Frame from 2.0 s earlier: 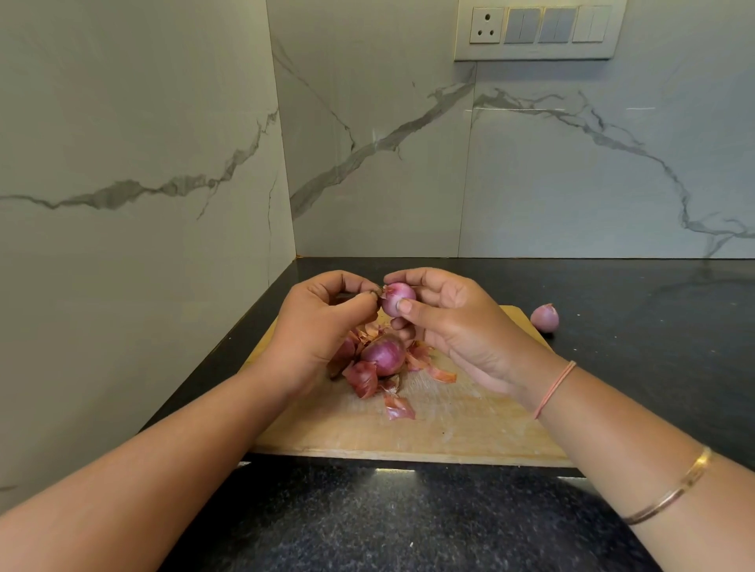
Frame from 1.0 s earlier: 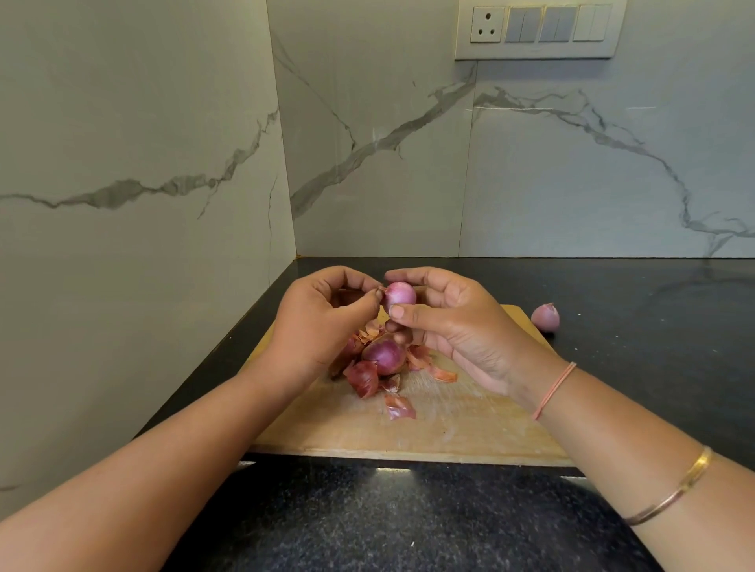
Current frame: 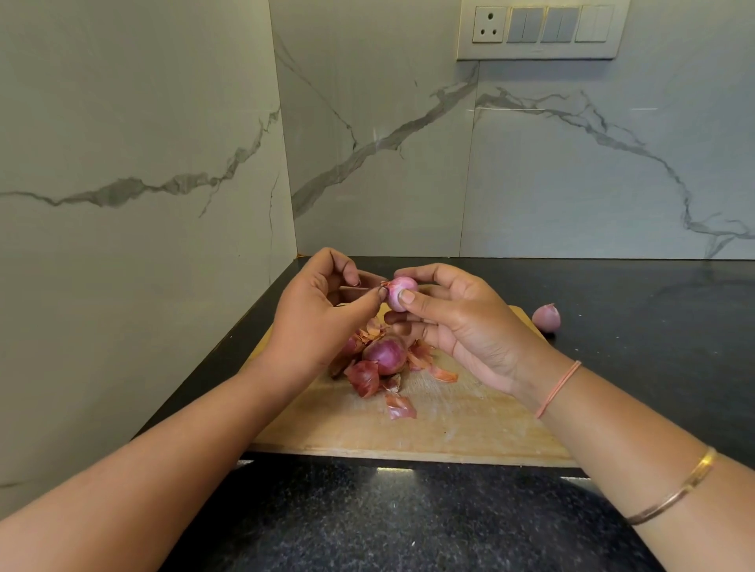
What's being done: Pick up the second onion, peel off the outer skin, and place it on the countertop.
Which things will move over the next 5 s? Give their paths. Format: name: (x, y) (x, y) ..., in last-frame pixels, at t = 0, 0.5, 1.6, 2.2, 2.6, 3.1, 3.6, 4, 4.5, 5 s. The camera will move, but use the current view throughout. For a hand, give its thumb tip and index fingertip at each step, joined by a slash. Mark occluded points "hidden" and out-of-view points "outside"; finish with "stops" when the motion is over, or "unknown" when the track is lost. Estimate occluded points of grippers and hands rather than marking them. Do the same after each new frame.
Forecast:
left hand: (380, 293)/(355, 286) (376, 295)/(347, 287) (384, 293)/(394, 289) (388, 294)/(395, 288) (382, 296)/(387, 296) (381, 293)/(384, 295) (377, 297)/(383, 296) (369, 292)/(371, 292) (370, 292)/(363, 299) (390, 302)/(396, 298)
right hand: (397, 300)/(393, 281) (392, 303)/(385, 289) (412, 274)/(385, 294) (394, 301)/(378, 289) (391, 295)/(377, 301) (398, 293)/(395, 306) (400, 282)/(384, 286) (390, 301)/(380, 313) (395, 321)/(382, 291) (392, 324)/(397, 286)

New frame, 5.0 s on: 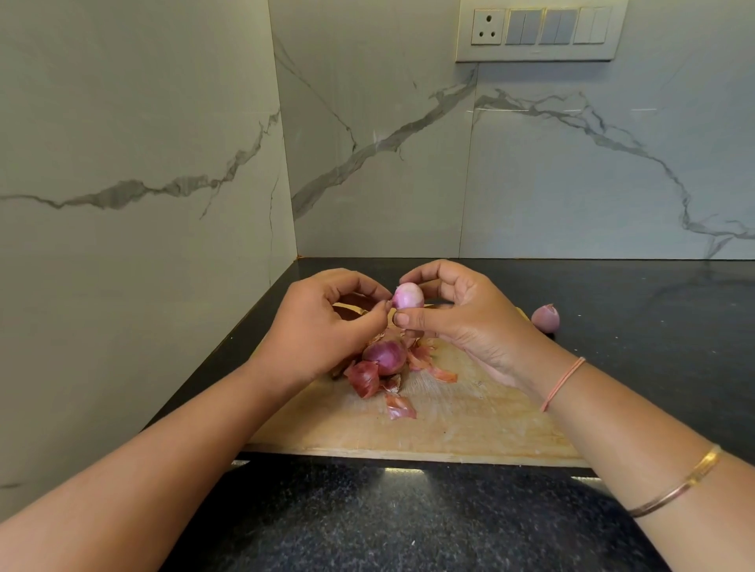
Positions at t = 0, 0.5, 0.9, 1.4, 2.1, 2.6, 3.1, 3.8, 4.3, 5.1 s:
small red onion: (408, 297) (403, 297) (404, 296) (407, 292) (401, 290) (401, 291) (392, 298) stops
left hand: (390, 303)/(395, 299) (378, 298)/(385, 303) (374, 298)/(384, 301) (387, 295)/(388, 296) (361, 283)/(362, 286) (379, 292)/(391, 284) (372, 299)/(378, 303) (381, 296)/(386, 294) stops
right hand: (392, 325)/(396, 286) (392, 322)/(394, 284) (399, 312)/(392, 285) (393, 319)/(406, 281) (397, 300)/(392, 279) (395, 309)/(390, 276) (387, 319)/(377, 277) (386, 320)/(402, 287) (381, 321)/(400, 278) (394, 299)/(382, 297)

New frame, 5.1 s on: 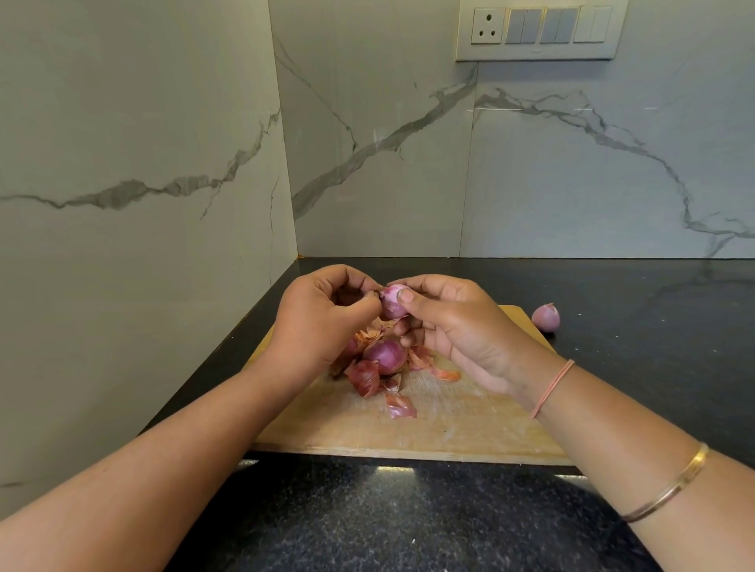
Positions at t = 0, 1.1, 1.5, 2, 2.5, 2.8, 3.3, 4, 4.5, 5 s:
left hand: (376, 294)/(385, 292) (383, 295)/(387, 293) (377, 295)/(384, 293) (373, 295)/(378, 283) (380, 298)/(387, 293) (379, 297)/(383, 294) (380, 301)/(385, 299) (379, 295)/(384, 292) (377, 293)/(380, 296) (350, 273)/(353, 275)
right hand: (394, 298)/(382, 296) (386, 320)/(396, 286) (387, 309)/(385, 292) (396, 298)/(388, 277) (385, 323)/(392, 285) (385, 313)/(382, 289) (400, 298)/(390, 318) (388, 302)/(378, 295) (388, 304)/(377, 288) (389, 317)/(386, 281)

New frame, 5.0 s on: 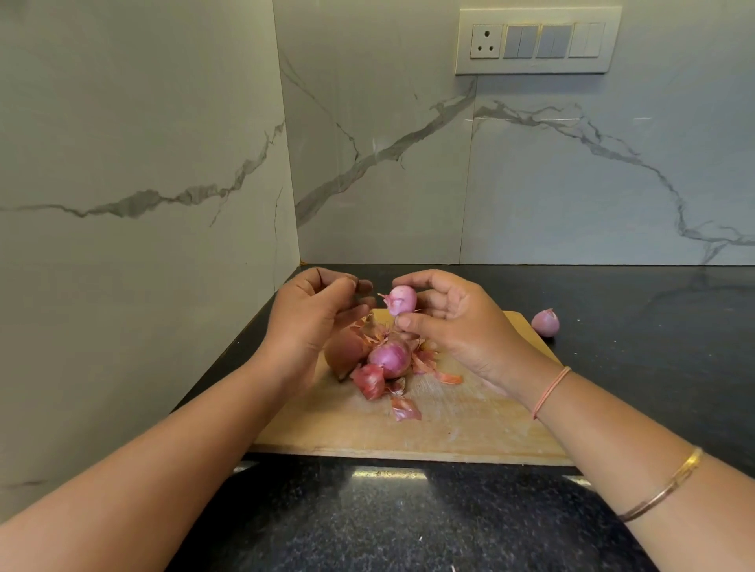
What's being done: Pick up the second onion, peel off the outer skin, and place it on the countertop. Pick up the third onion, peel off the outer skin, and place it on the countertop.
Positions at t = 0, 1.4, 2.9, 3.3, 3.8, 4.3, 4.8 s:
small red onion: (401, 301) (417, 305) (411, 303) (464, 302) (571, 340) (563, 339) (560, 338)
left hand: (355, 279)/(359, 281) (369, 293)/(385, 285) (376, 296)/(357, 277) (370, 297)/(382, 290) (371, 296)/(381, 289) (350, 287)/(370, 285) (330, 282)/(333, 273)
right hand: (394, 322)/(391, 287) (399, 315)/(403, 285) (405, 316)/(402, 286) (441, 302)/(448, 298) (584, 342)/(577, 348) (558, 332)/(558, 334) (413, 324)/(403, 321)

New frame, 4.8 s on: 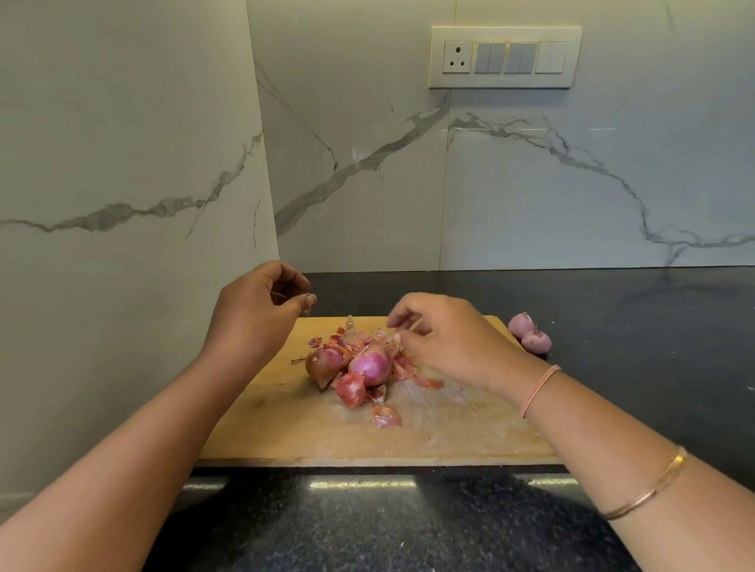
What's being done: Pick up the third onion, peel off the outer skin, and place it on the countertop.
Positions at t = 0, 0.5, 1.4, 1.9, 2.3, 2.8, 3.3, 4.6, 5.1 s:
larger red onion: (370, 367) (371, 365) (383, 306) (383, 307) (382, 322) (385, 316) (380, 317) (386, 313) (380, 317)
left hand: (309, 292)/(312, 283) (324, 285)/(320, 314) (380, 322)/(372, 292) (386, 314)/(374, 287) (379, 310)/(384, 309) (350, 279)/(362, 292) (371, 296)/(380, 308) (369, 285)/(376, 290) (361, 287)/(373, 302)
right hand: (392, 332)/(382, 329) (372, 379)/(344, 337) (394, 298)/(374, 290) (377, 345)/(370, 280) (348, 355)/(357, 308) (358, 341)/(362, 295) (354, 341)/(352, 307) (374, 333)/(367, 286) (368, 334)/(368, 295)

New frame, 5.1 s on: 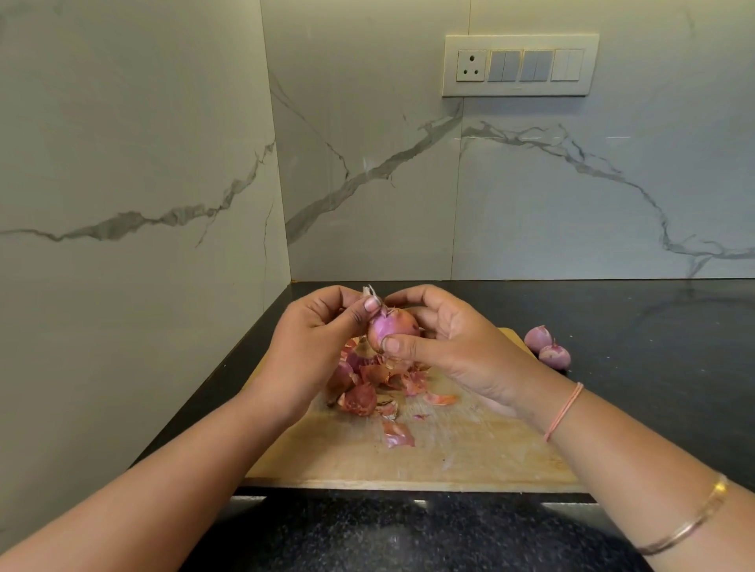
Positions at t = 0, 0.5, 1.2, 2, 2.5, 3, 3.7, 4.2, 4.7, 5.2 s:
larger red onion: (393, 330) (398, 325) (398, 319) (409, 318) (414, 319) (414, 324) (415, 316) (413, 315) (424, 300) (406, 318)
left hand: (374, 299)/(385, 314) (393, 316)/(386, 309) (332, 292)/(335, 295) (389, 336)/(404, 321) (397, 344)/(412, 323) (405, 346)/(408, 332) (391, 335)/(389, 328) (393, 324)/(387, 304) (360, 315)/(362, 316) (389, 322)/(391, 296)
right hand: (380, 348)/(380, 307) (390, 342)/(387, 305) (399, 344)/(388, 299) (411, 299)/(392, 315) (411, 295)/(398, 320) (404, 288)/(400, 330) (417, 283)/(402, 297) (402, 324)/(399, 292) (418, 303)/(410, 279) (391, 346)/(396, 290)

